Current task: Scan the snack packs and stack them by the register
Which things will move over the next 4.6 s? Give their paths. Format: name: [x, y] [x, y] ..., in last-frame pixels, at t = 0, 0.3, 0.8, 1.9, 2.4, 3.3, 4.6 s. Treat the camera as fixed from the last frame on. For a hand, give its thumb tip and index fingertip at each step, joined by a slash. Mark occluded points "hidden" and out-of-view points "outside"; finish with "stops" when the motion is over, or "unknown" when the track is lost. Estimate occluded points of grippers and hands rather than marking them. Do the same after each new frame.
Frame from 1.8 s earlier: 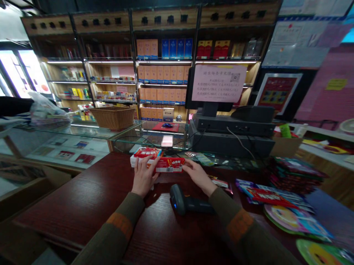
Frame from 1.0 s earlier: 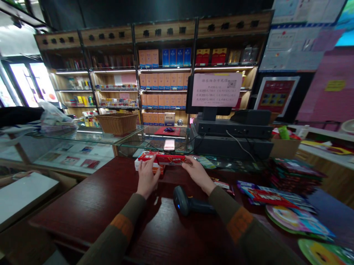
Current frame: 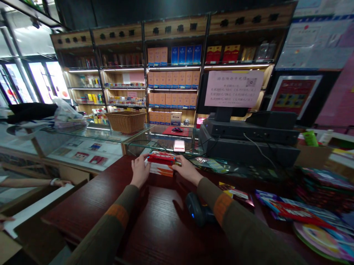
left hand: [148, 163]/[148, 156] [147, 163]/[148, 154] [146, 165]/[147, 154] [147, 165]/[147, 154] [147, 165]/[147, 154] [178, 167]/[181, 157] [232, 189]/[236, 182]

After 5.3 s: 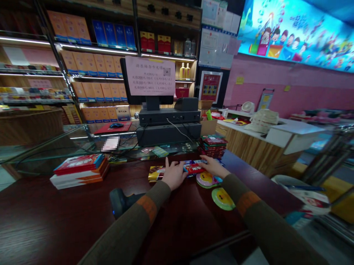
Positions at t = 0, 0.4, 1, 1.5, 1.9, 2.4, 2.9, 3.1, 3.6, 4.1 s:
red snack pack: [195, 169] [197, 168] [191, 163] [167, 158] [143, 157] [126, 159] [128, 160] [125, 161] [124, 165] [120, 166]
left hand: [187, 173]/[186, 164] [188, 173]/[186, 165] [181, 167]/[182, 159] [154, 161]/[157, 153] [131, 161]/[133, 153] [109, 162]/[112, 162] [112, 172]/[105, 156] [112, 176]/[108, 155] [111, 175]/[110, 158] [108, 177]/[109, 159]
right hand: [200, 163]/[198, 156] [204, 164]/[204, 159] [198, 160]/[198, 157] [177, 156]/[176, 153] [156, 157]/[158, 152] [141, 161]/[143, 154] [142, 160]/[143, 159] [141, 160]/[142, 160] [139, 162]/[139, 160] [141, 162]/[142, 155]

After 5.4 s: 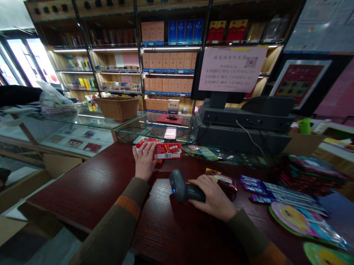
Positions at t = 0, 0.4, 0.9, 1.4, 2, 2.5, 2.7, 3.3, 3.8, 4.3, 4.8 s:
red snack pack: [165, 151] [166, 151] [166, 151] [168, 151] [176, 155] [178, 157] [178, 157] [173, 145] [152, 144] [149, 143] [149, 143]
left hand: [155, 157]/[156, 143] [156, 158]/[156, 143] [156, 157]/[155, 143] [157, 158]/[157, 143] [163, 160]/[166, 146] [164, 161]/[167, 147] [164, 161]/[167, 146] [159, 153]/[155, 142] [142, 148]/[139, 141] [138, 150]/[136, 142] [137, 151]/[136, 142]
right hand: [192, 199]/[188, 184] [191, 200]/[188, 186] [191, 202]/[186, 180] [190, 202]/[187, 179] [193, 164]/[194, 153] [191, 164]/[192, 154] [191, 164]/[193, 153] [184, 155]/[186, 146] [165, 152]/[165, 145] [160, 152]/[160, 146] [159, 153]/[160, 147]

